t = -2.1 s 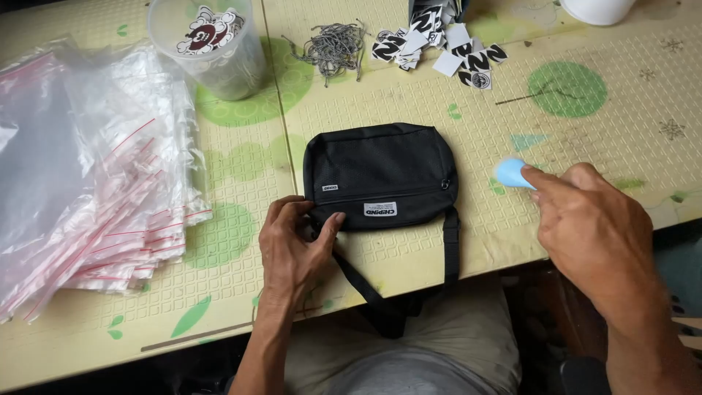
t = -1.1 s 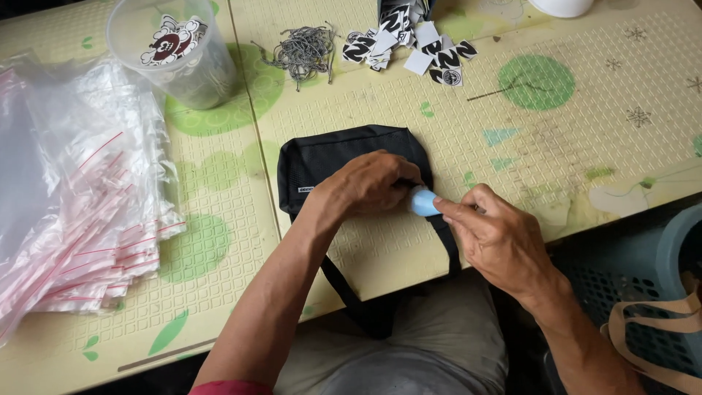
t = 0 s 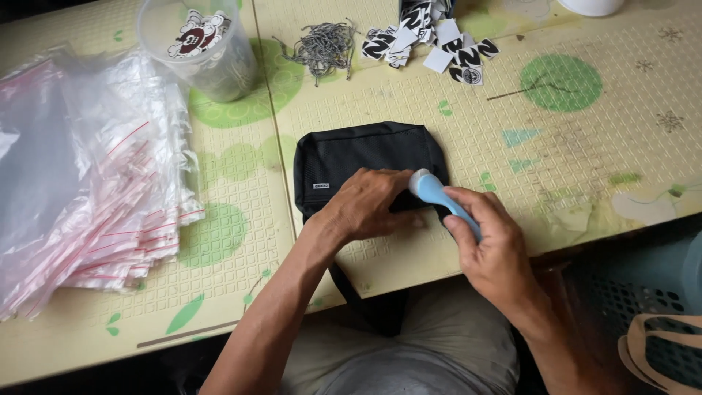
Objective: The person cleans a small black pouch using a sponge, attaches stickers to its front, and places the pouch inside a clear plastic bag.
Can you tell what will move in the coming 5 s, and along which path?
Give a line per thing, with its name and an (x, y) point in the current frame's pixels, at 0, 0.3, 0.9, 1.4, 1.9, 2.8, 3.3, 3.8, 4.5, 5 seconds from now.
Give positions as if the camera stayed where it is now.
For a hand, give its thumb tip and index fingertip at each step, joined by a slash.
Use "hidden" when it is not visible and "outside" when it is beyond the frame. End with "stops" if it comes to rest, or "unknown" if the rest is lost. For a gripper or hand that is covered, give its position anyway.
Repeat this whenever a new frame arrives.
light blue cleaning brush: (444, 199) (413, 190) (308, 228) (285, 297) (289, 292) (382, 221) (363, 217) (427, 207) (427, 196) (441, 208)
left hand: (417, 216)/(417, 194) (332, 236)/(321, 190) (274, 242)/(293, 209) (263, 246)/(290, 203) (287, 228)/(292, 201) (319, 220)/(311, 196) (333, 224)/(327, 215) (333, 202)/(322, 210) (325, 205)/(323, 207) (330, 202)/(323, 207)
right hand: (447, 214)/(443, 187) (425, 212)/(419, 186) (328, 239)/(304, 227) (300, 298)/(283, 284) (311, 302)/(290, 282) (401, 238)/(390, 214) (381, 240)/(371, 214) (435, 232)/(435, 203) (435, 219)/(433, 189) (452, 226)/(445, 197)

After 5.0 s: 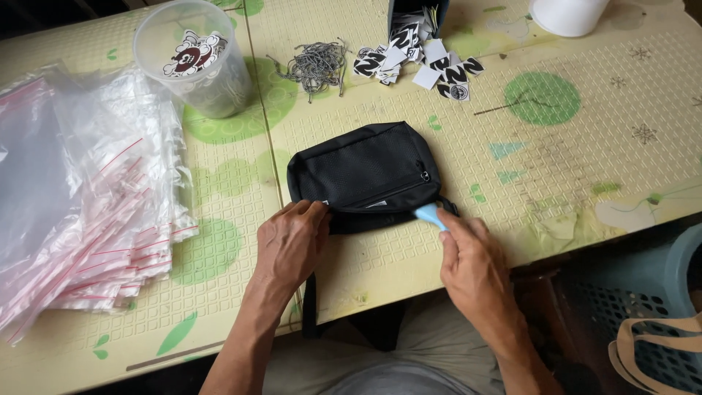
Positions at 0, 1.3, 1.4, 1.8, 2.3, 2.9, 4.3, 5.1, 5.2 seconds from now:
black zippered pouch with strap: (364, 176) (363, 174) (364, 175) (361, 174) (362, 173) (345, 154) (349, 147) stops
light blue cleaning brush: (434, 218) (530, 181) stops
left hand: (325, 216)/(319, 221) (328, 199)/(311, 221) (329, 200)/(313, 222) (369, 216)/(333, 216) (382, 209)/(372, 206) (390, 192)/(369, 176) (375, 187)/(366, 171) (388, 190)/(373, 177) (384, 190)/(372, 175)
right hand: (446, 236)/(438, 208) (319, 239)/(321, 235) (327, 240)/(328, 241) (435, 226)/(444, 225) (397, 216)/(405, 203) (413, 170)/(405, 148) (395, 177)/(399, 141) (407, 170)/(404, 144) (408, 169)/(402, 143)

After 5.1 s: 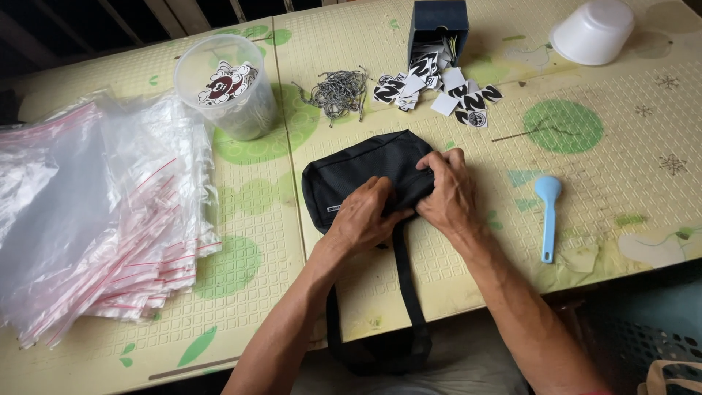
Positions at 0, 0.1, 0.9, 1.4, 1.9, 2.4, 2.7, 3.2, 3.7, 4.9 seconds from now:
left hand: (404, 215)/(389, 202) (400, 215)/(388, 200) (401, 211)/(384, 197) (404, 208)/(385, 196) (407, 214)/(386, 197) (407, 206)/(388, 195) (391, 202)/(382, 190) (407, 212)/(388, 195) (400, 209)/(384, 193) (391, 222)/(389, 208)
right hand: (423, 195)/(421, 170) (424, 194)/(419, 169) (400, 229)/(412, 167) (421, 196)/(420, 166) (430, 197)/(426, 164) (428, 193)/(426, 163) (400, 216)/(416, 160) (410, 205)/(424, 156) (425, 196)/(420, 167) (426, 204)/(423, 179)

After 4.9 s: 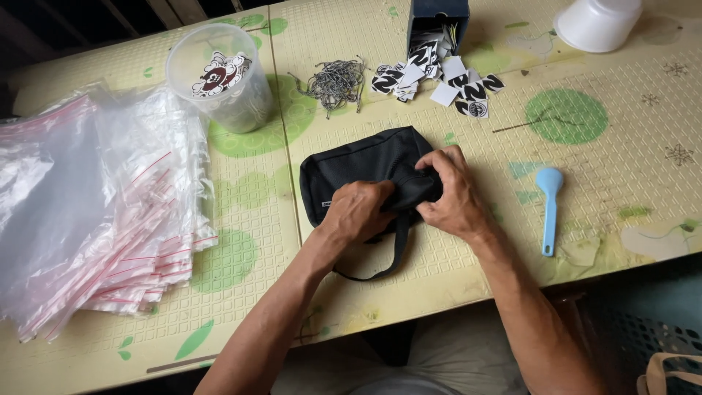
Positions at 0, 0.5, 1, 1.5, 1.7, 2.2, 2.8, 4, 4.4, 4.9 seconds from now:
black zippered pouch with strap: (370, 172) (368, 173) (368, 169) (369, 170) (369, 172) (372, 178) (370, 178) (367, 179) (366, 181) (347, 191)
left hand: (389, 216)/(387, 201) (396, 218)/(387, 196) (388, 208)/(391, 196) (404, 212)/(395, 190) (400, 213)/(388, 200) (351, 247)/(347, 235) (349, 238)/(346, 234) (348, 238)/(346, 233) (348, 239)/(345, 236) (328, 243)/(322, 243)
right hand: (425, 197)/(422, 171) (425, 190)/(431, 173) (425, 192)/(425, 171) (415, 209)/(428, 159) (418, 215)/(442, 165) (370, 245)/(376, 240) (384, 240)/(385, 228) (394, 229)/(407, 217) (361, 235)/(359, 236) (409, 210)/(417, 207)

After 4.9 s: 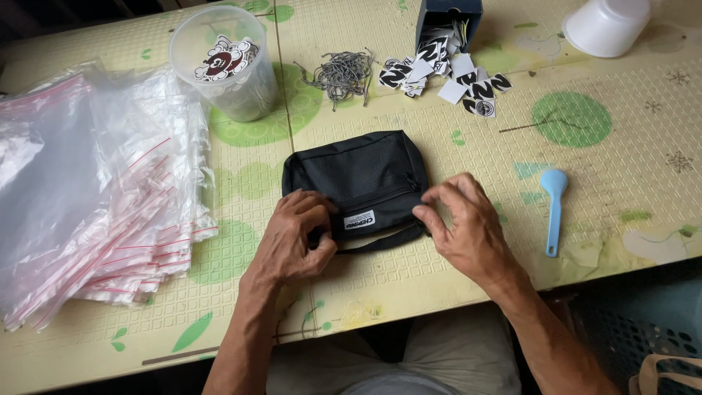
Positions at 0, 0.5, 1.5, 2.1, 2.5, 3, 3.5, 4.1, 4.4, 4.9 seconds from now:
short grey cord: hidden hidden (370, 75) (361, 42) (359, 48) (371, 140) (368, 140) (355, 143) (358, 144) (358, 150)
left hand: (334, 237)/(328, 236) (368, 221)/(357, 181) (373, 179)/(362, 172) (371, 177)/(357, 172) (334, 122)/(332, 120) (358, 153)/(350, 138) (344, 148)/(342, 135) (347, 148)/(343, 136) (348, 147)/(344, 135) (355, 160)/(351, 149)
right hand: (418, 206)/(427, 203) (378, 197)/(377, 167) (372, 76)/(369, 73) (344, 43)/(345, 44) (370, 53)/(371, 53) (390, 128)/(391, 129) (400, 134)/(400, 140) (359, 145)/(362, 133) stops

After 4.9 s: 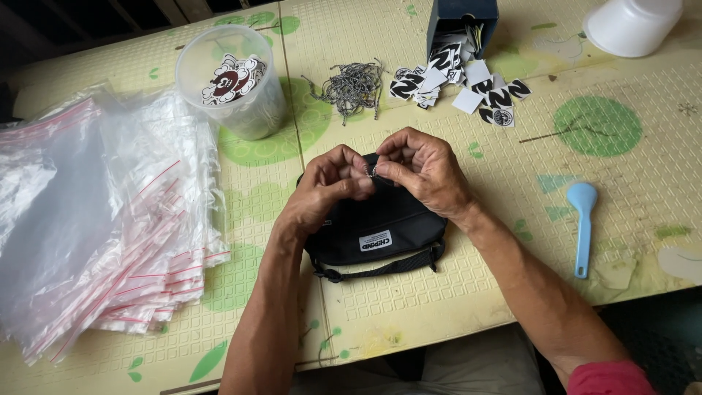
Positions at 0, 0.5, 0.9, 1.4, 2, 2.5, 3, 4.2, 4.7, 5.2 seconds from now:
short grey cord: (372, 171) (377, 170) (376, 169) (386, 181) (386, 166) (387, 170) (384, 167) (372, 165) (365, 175) (383, 165)
left hand: (369, 182)/(365, 169) (382, 181)/(369, 160) (386, 187)/(370, 158) (383, 182)/(380, 173) (378, 171)/(378, 172) (384, 178)/(383, 176) (378, 168)/(377, 173) (367, 155)/(368, 158) (355, 146)/(354, 151) (381, 166)/(366, 164)
right hand: (376, 166)/(377, 153) (382, 169)/(384, 149) (381, 168)/(385, 149) (391, 176)/(383, 174) (396, 168)/(389, 158) (397, 171)/(386, 150) (393, 168)/(386, 147) (369, 169)/(370, 171) (369, 184)/(375, 194) (387, 159)/(385, 166)

